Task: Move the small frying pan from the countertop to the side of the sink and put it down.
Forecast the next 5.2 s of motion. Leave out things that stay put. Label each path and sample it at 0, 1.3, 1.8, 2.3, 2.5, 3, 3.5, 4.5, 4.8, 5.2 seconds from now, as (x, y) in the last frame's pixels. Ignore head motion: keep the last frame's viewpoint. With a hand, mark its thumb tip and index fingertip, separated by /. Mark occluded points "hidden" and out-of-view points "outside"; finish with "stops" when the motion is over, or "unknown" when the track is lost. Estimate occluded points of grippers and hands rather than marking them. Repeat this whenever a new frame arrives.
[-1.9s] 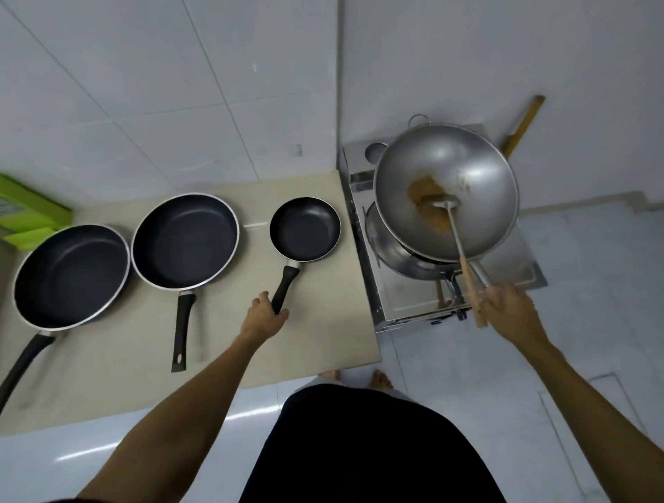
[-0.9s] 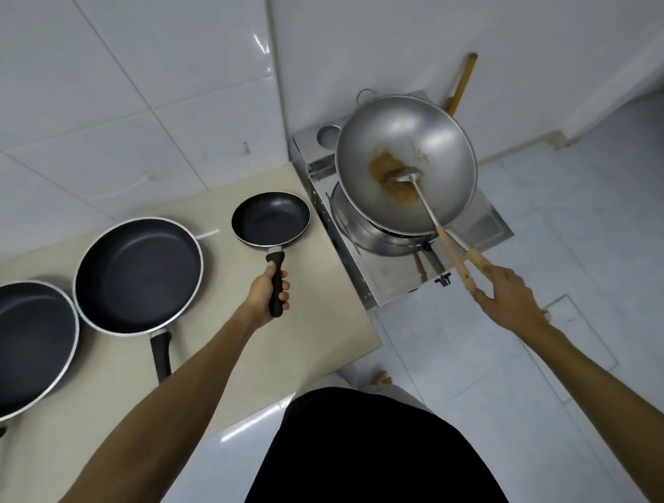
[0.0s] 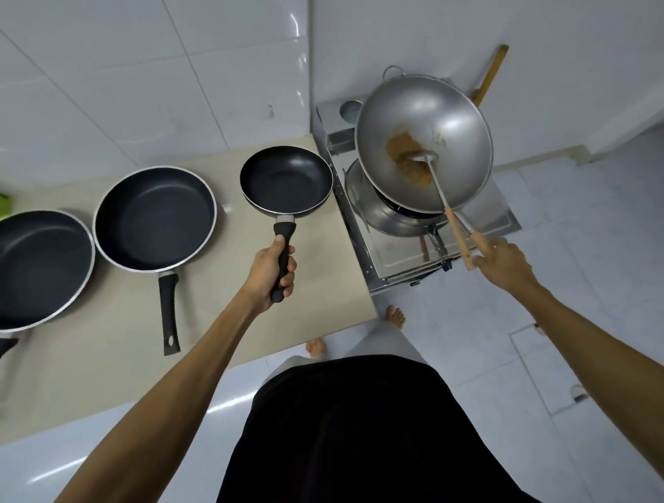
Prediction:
small black frying pan: (286, 181) (346, 200) (339, 215) (315, 229) (277, 264) (64, 472) outside outside outside hidden
steel wok with spatula: (423, 145) (414, 143) (413, 145) (393, 146) (363, 152) (247, 200) (110, 237) outside outside outside
left hand: (282, 236)/(292, 254) (367, 246)/(385, 256) (368, 259)/(389, 265) (351, 276)/(374, 280) (322, 309)/(345, 309) outside/(179, 497) outside outside outside outside
right hand: (473, 259)/(491, 253) (475, 222)/(472, 245) (484, 216)/(484, 240) (482, 218)/(483, 245) (458, 227)/(462, 255) (340, 306)/(352, 335) (196, 344)/(217, 368) outside outside outside

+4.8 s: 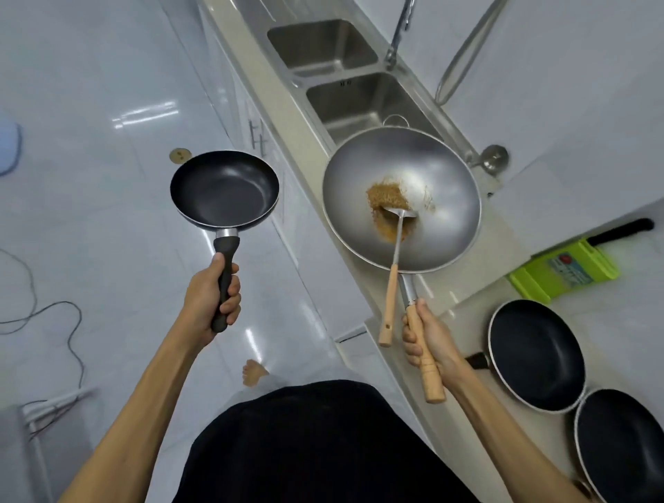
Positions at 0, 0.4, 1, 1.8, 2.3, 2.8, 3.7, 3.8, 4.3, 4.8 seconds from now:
small black frying pan: (225, 190) (142, 133) (124, 14) outside outside outside outside outside outside outside
steel wok with spatula: (402, 199) (327, 138) (296, 47) outside outside outside outside outside outside outside
left hand: (221, 253)/(239, 271) (143, 185)/(163, 200) (129, 53)/(144, 64) outside outside outside outside outside outside outside
right hand: (417, 297)/(404, 321) (338, 213)/(329, 239) (297, 90)/(289, 110) (230, 0)/(216, 10) outside outside outside outside outside outside

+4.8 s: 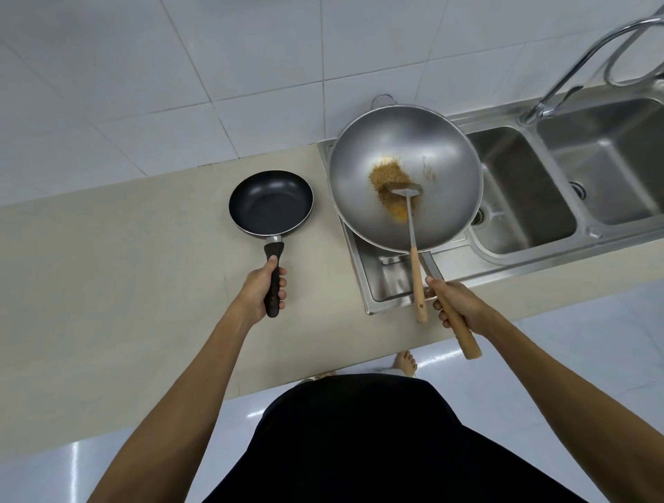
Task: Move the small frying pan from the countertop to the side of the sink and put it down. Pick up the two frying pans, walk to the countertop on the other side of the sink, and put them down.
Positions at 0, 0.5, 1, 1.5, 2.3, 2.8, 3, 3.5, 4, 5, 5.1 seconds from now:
left hand: (276, 258)/(285, 274) (287, 286)/(290, 287) (357, 249)/(342, 231) (592, 282)/(560, 248) outside outside outside outside outside outside outside
right hand: (428, 278)/(424, 299) (431, 290)/(436, 288) (497, 277)/(503, 276) outside outside outside outside outside outside outside outside

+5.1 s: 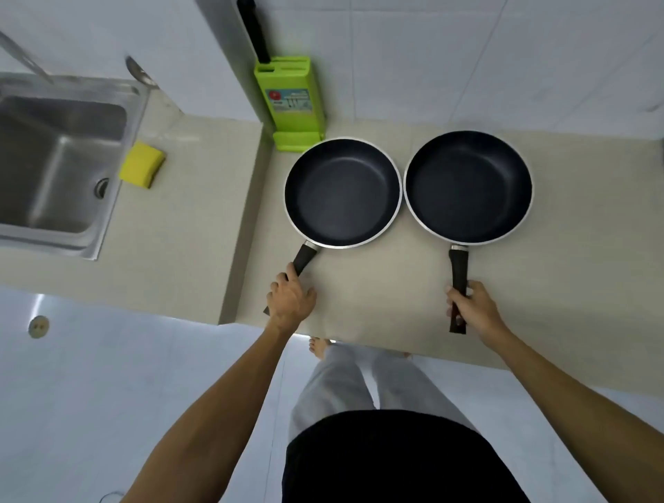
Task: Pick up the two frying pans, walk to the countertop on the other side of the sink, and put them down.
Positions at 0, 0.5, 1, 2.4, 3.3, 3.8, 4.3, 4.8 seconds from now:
large black frying pan: (343, 193) (345, 199) (346, 191) outside outside outside outside outside
large black frying pan: (469, 188) (468, 188) (483, 185) (91, 228) outside outside outside outside
left hand: (311, 289)/(290, 271) (325, 283)/(330, 310) (342, 284)/(344, 308) outside outside outside outside outside
right hand: (446, 287)/(457, 288) (461, 266)/(446, 287) (491, 265)/(484, 289) (115, 329)/(135, 353) outside outside outside outside

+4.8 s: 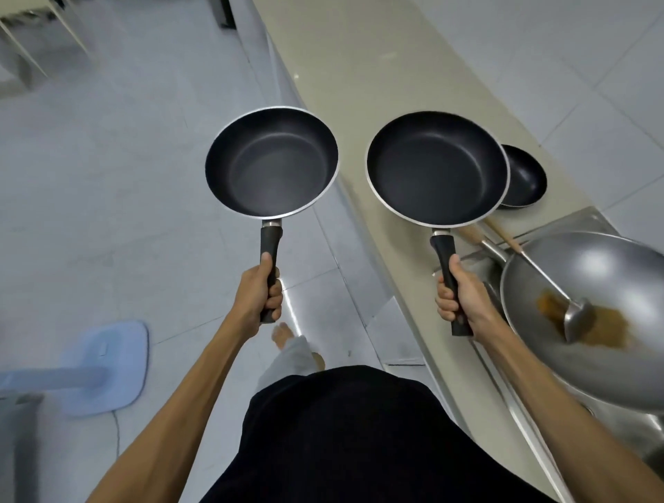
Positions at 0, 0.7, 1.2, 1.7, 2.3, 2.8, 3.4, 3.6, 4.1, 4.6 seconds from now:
large black frying pan: (272, 163) (273, 59) (330, 15) (367, 16) (385, 3) (392, 6) (402, 10) (405, 13) (409, 24) (410, 28)
large black frying pan: (438, 169) (390, 93) (423, 76) (441, 72) (443, 71) (446, 75) (449, 80) stops
left hand: (269, 253)/(273, 281) (239, 115)/(230, 134) (285, 62)/(273, 72) (318, 52)/(305, 62) (332, 33)/(318, 45) (341, 34)/(326, 41) (352, 36)/(340, 46) (355, 40)/(342, 50) (356, 54)/(345, 64) (348, 66)/(346, 64)
right hand: (451, 255)/(440, 280) (374, 156)/(358, 173) (393, 126)/(375, 137) (408, 117)/(390, 124) (405, 109)/(386, 116) (396, 110)/(379, 120) (398, 115)/(380, 124) (397, 116)/(380, 124) (397, 117)/(379, 126) (389, 115)/(381, 131)

